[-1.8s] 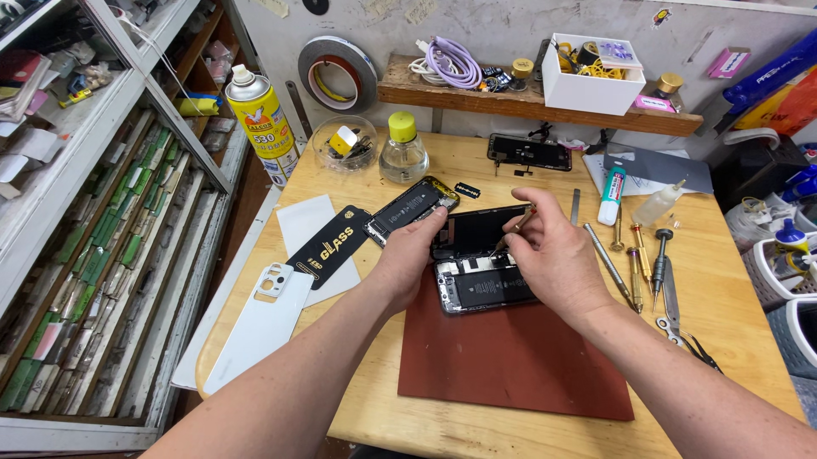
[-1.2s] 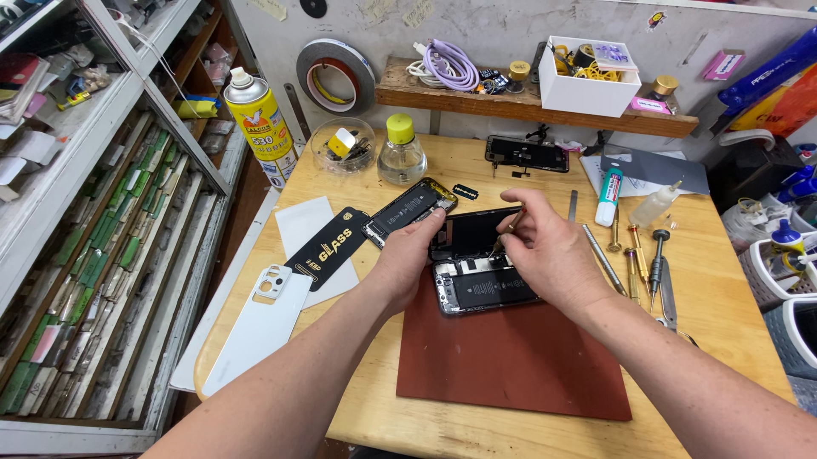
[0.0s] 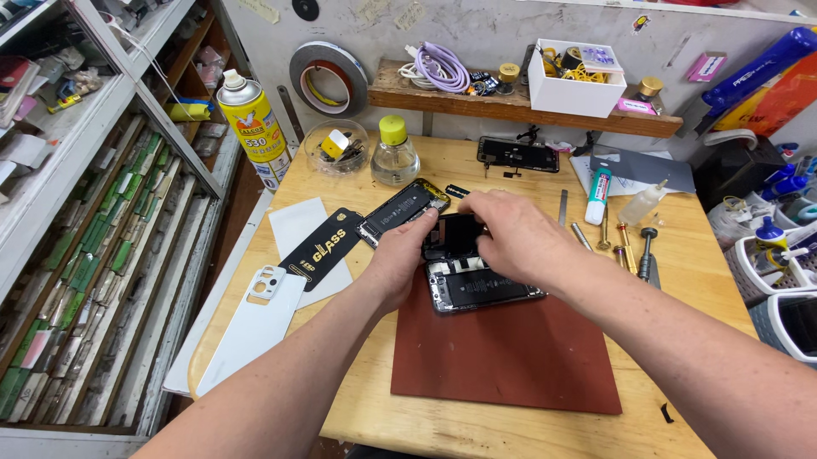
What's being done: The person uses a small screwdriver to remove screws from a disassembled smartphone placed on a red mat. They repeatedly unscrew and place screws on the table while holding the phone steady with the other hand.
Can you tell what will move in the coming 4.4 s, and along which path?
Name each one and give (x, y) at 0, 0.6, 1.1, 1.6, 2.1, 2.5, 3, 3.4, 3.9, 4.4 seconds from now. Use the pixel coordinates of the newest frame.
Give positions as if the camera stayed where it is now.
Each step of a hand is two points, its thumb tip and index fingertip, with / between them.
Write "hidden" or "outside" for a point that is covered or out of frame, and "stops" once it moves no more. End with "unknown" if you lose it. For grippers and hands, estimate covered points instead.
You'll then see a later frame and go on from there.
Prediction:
gold precision screwdriver with red cap: hidden hidden hidden (530, 227) (550, 189) (535, 201) (556, 192) (576, 183) (605, 170) (557, 218)
right hand: (480, 233)/(468, 215) (485, 227)/(473, 219) (491, 231)/(487, 221) (530, 232)/(522, 219) (556, 192)/(561, 189) (543, 209)/(539, 186) (547, 211)/(513, 185) (556, 215)/(514, 183) (593, 184)/(585, 163) (545, 217)/(558, 192)

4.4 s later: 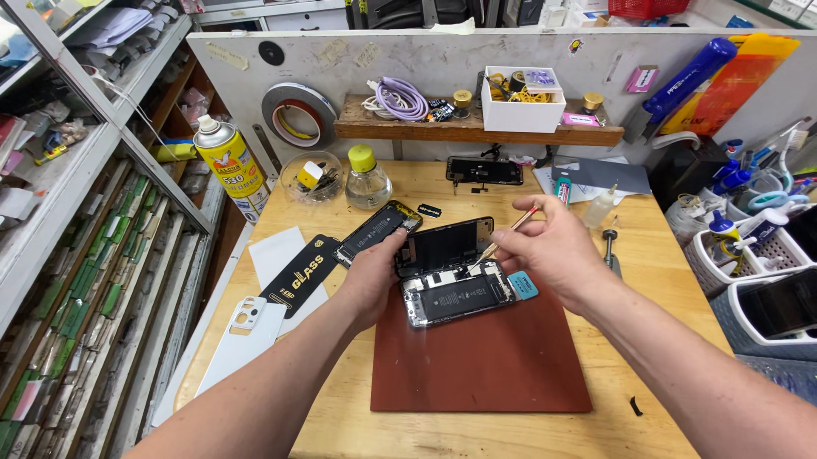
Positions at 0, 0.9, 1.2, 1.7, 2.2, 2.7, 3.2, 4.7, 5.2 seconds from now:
gold precision screwdriver with red cap: (512, 231) hidden hidden hidden hidden hidden hidden (524, 204) (455, 211)
opened smartphone with hinged screen: (453, 279) (451, 279) (453, 277) (455, 274) (455, 268) (451, 256) (450, 244) stops
red work mat: (479, 334) (479, 334) (475, 334) (475, 333) (476, 323) (473, 311) (471, 295) (469, 286) (469, 286)
screenless phone body with yellow patch: (378, 232) (378, 232) (378, 232) (378, 232) (381, 226) (381, 218) (385, 211) (388, 204) (388, 204)
small blue pry card: (522, 286) (522, 286) (522, 286) (523, 285) (522, 277) (517, 266) (514, 253) (512, 245) (512, 245)
thin rubber band: (519, 260) (519, 260) (519, 260) (522, 261) (520, 255) (516, 243) (512, 232) hidden hidden
left hand: (402, 230)/(420, 241) (400, 231)/(420, 244) (401, 231)/(420, 244) (402, 224)/(424, 239) (405, 222)/(425, 233) (402, 211)/(422, 223) (403, 199)/(420, 210) stops
right hand: (499, 231)/(512, 206) (461, 364)/(464, 312) (452, 421)/(447, 355) (453, 416)/(452, 365) (453, 402)/(449, 350) (450, 388)/(449, 339) (446, 369)/(447, 321) (513, 208)/(533, 178) (452, 208)/(459, 197)

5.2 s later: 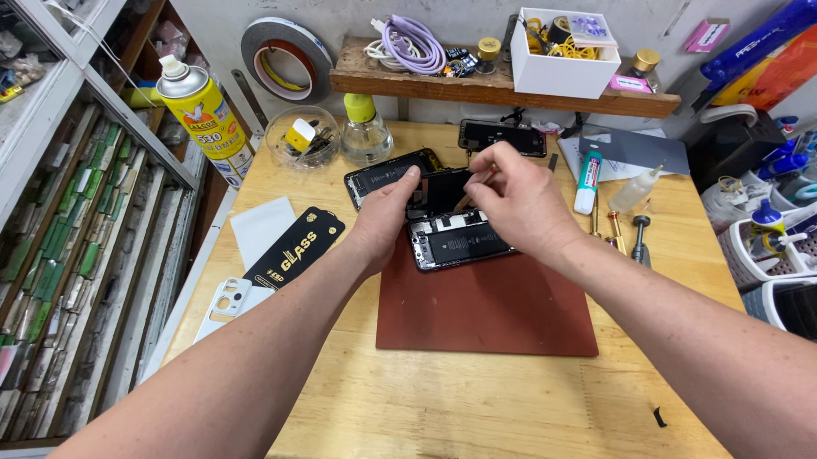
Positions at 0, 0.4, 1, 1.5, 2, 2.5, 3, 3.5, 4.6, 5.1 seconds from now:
gold precision screwdriver with red cap: (474, 190) (459, 200) hidden hidden hidden (551, 171) (541, 170) (525, 188) (590, 168) (489, 172)
right hand: (471, 187)/(479, 174) (459, 194)/(462, 179) (436, 199)/(435, 190) (438, 199)/(426, 190) (450, 201)/(444, 191) (555, 173)/(557, 168) (533, 182)/(544, 182) (538, 195)/(508, 173) (591, 169)/(572, 147) (474, 177)/(481, 157)

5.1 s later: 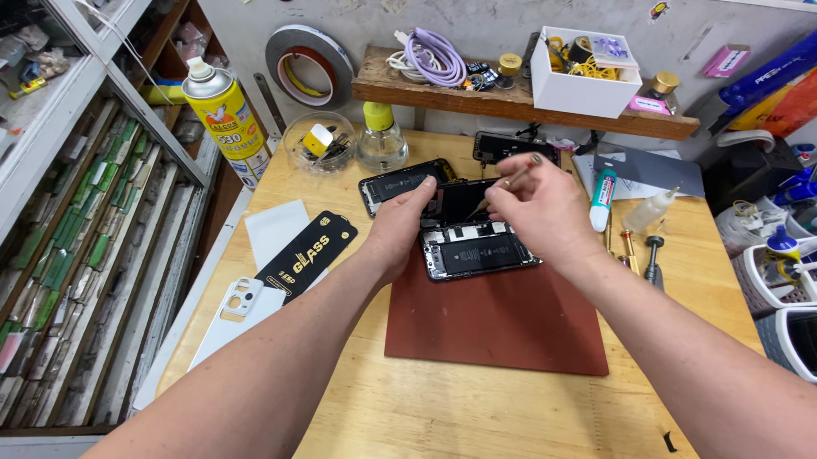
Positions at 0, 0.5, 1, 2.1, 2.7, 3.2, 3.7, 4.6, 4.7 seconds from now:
gold precision screwdriver with red cap: (506, 186) (479, 196) (463, 199) hidden hidden (474, 206) (576, 164) (540, 201) (539, 201)
right hand: (491, 190)/(499, 171) (466, 206)/(475, 168) (458, 203)/(463, 182) (455, 198)/(447, 189) (449, 194)/(465, 193) (480, 206)/(469, 193) (583, 164)/(587, 158) (559, 208)/(521, 195) (558, 206)/(520, 194)

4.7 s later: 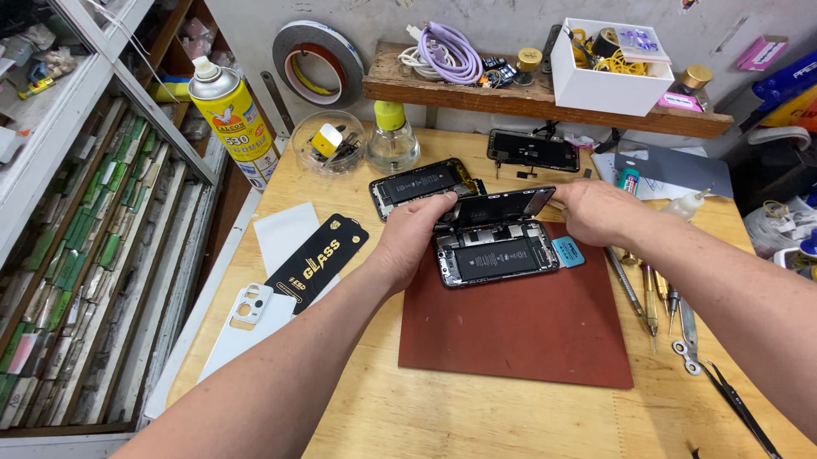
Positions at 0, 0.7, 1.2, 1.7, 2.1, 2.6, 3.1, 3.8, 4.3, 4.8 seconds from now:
gold precision screwdriver with red cap: (557, 204) (560, 203) (641, 194) (555, 211) (545, 252) (519, 239) (509, 241) hidden hidden hidden
small silver metal bracket: hidden hidden hidden (482, 237) (482, 237) (482, 237) (482, 237) hidden hidden (495, 248)
right hand: (577, 209)/(536, 196) (580, 214)/(541, 194) (629, 190)/(616, 188) (550, 208)/(569, 183) (556, 237)/(540, 242) (522, 252)/(511, 239) (512, 255)/(495, 235) stops

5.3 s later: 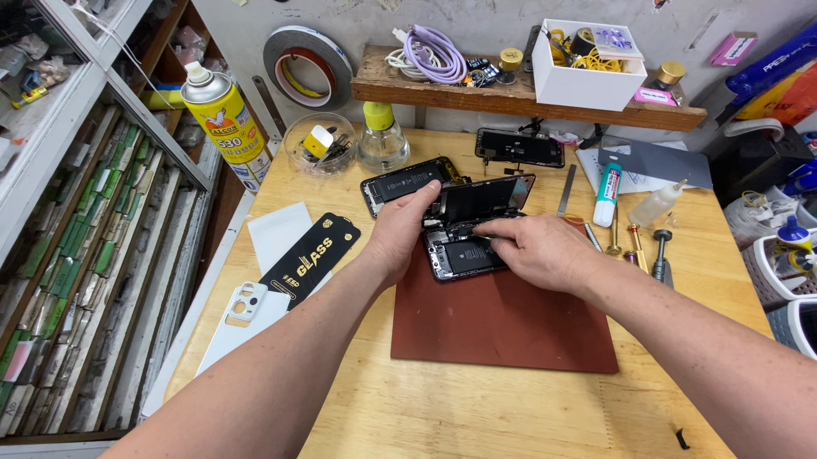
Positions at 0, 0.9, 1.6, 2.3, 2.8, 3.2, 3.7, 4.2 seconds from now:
gold precision screwdriver with red cap: hidden hidden hidden (634, 303) (639, 283) stops
left hand: (434, 183)/(451, 197) (435, 183)/(452, 196) (450, 196)/(456, 206) (442, 192)/(453, 204) stops
right hand: (496, 242)/(478, 231) (510, 252)/(501, 236) (609, 273)/(614, 258) (615, 303)/(621, 291) (479, 242)/(484, 222) (474, 241)/(482, 225) stops

